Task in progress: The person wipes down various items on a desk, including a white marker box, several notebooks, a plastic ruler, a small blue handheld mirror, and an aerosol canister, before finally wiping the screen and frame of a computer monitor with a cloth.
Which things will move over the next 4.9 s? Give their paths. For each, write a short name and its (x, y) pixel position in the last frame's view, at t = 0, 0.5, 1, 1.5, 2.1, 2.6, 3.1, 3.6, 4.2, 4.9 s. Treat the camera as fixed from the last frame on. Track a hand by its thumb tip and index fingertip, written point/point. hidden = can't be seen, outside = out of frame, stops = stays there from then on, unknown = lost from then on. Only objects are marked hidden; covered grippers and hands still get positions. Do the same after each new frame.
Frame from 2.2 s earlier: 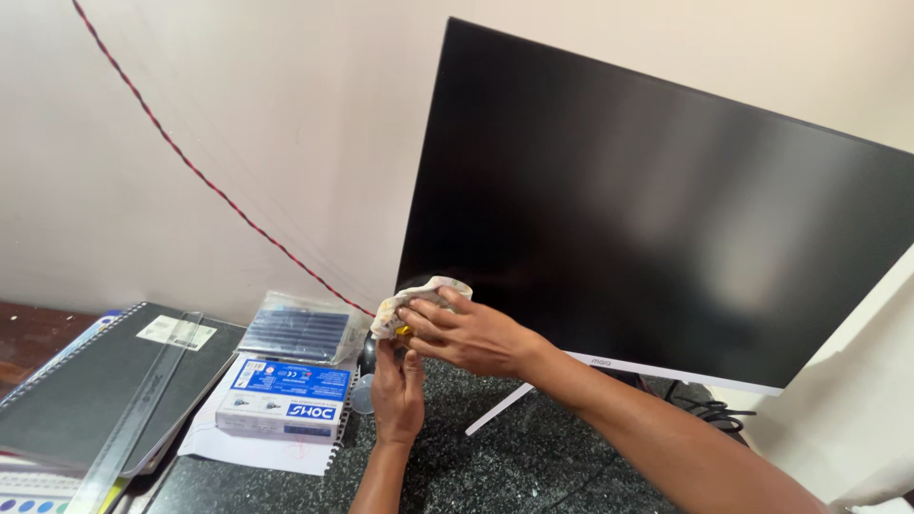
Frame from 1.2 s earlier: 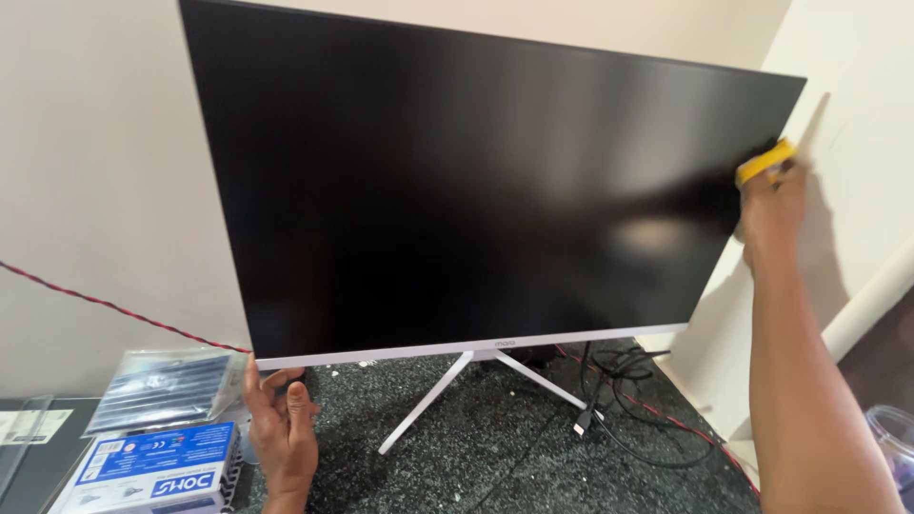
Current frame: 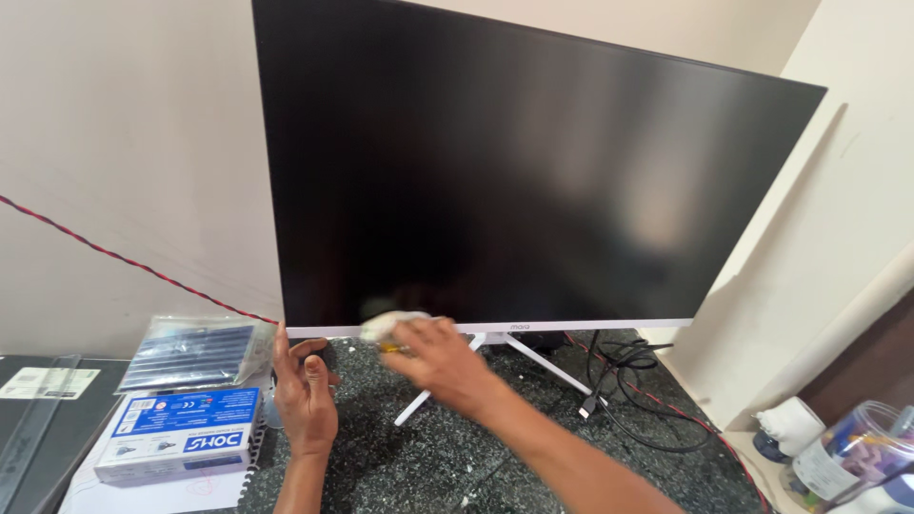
white and yellow cloth: (391, 328) (695, 333) (351, 330) (285, 323) outside (541, 29) (827, 80) (699, 310) (612, 332) (509, 350)
left hand: (314, 355)/(281, 324) (322, 349)/(284, 320) (313, 347)/(282, 317) (323, 343)/(307, 323) (321, 346)/(293, 318) (316, 347)/(287, 320) (310, 345)/(277, 321) stops
right hand: (403, 360)/(385, 352) (684, 333)/(692, 313) (380, 364)/(360, 349) (283, 303)/(285, 292) outside (569, 18)/(563, 17) (852, 89)/(860, 75) (691, 315)/(695, 304) (613, 331)/(607, 323) (514, 350)/(514, 342)

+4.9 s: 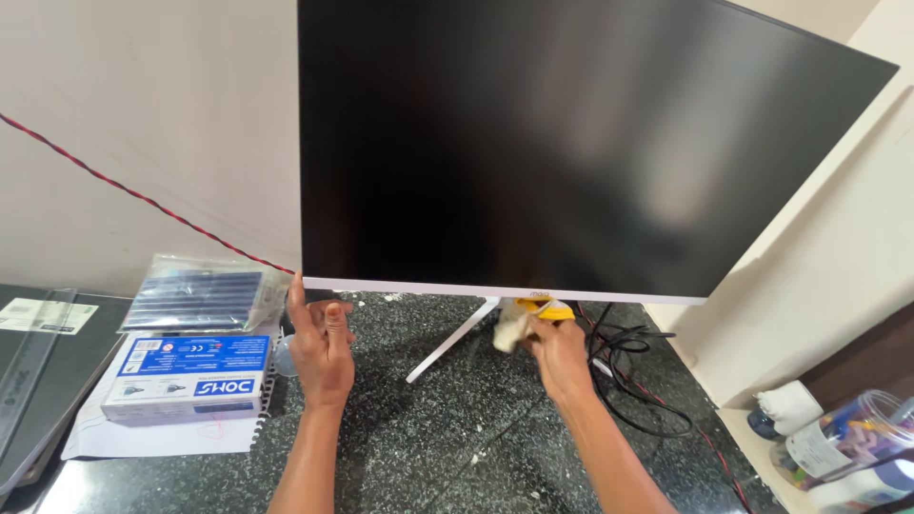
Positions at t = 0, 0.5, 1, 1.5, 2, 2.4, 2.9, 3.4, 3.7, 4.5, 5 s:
white and yellow cloth: (526, 318) (488, 304) (377, 300) (452, 303) (531, 308) (533, 312) (528, 309) (530, 312) (553, 309) (596, 305) (536, 311)
right hand: (530, 319)/(530, 312) (494, 302)/(499, 275) (398, 315)/(406, 284) (468, 302)/(477, 273) (546, 312)/(551, 291) (557, 306)/(553, 293) (545, 312)/(548, 282) (545, 310)/(551, 287) (583, 301)/(577, 285) (594, 304)/(613, 286) (543, 314)/(553, 294)

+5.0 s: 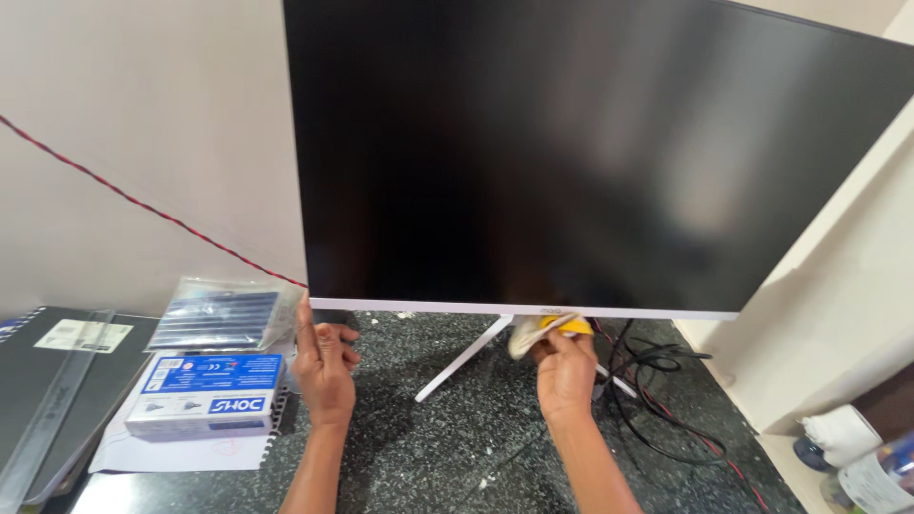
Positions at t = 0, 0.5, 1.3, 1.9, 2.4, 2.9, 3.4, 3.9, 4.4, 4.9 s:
white and yellow cloth: (546, 330) (434, 332) (457, 351) (477, 367) (348, 286) (301, 156) outside outside (802, 42) (860, 152)
right hand: (553, 333)/(563, 312) (477, 315)/(462, 301) (513, 270)/(489, 244) (508, 331)/(486, 324) (364, 321)/(347, 292) (321, 210)/(297, 194) (308, 48)/(272, 9) outside (821, 55)/(827, 15) (860, 159)/(857, 146)

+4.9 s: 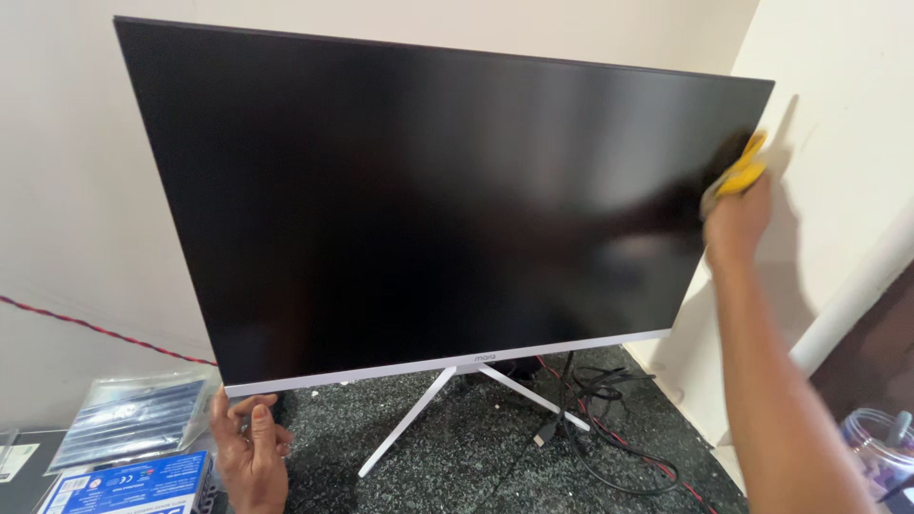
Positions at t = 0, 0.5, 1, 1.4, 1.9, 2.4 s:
white and yellow cloth: (735, 176) (681, 268) (390, 243) (620, 177) (371, 88) (327, 337)
right hand: (736, 182)/(733, 171) (667, 269)/(697, 262) (397, 302)/(389, 259) (583, 217)/(622, 178) (357, 175)/(372, 107) (344, 380)/(327, 360)

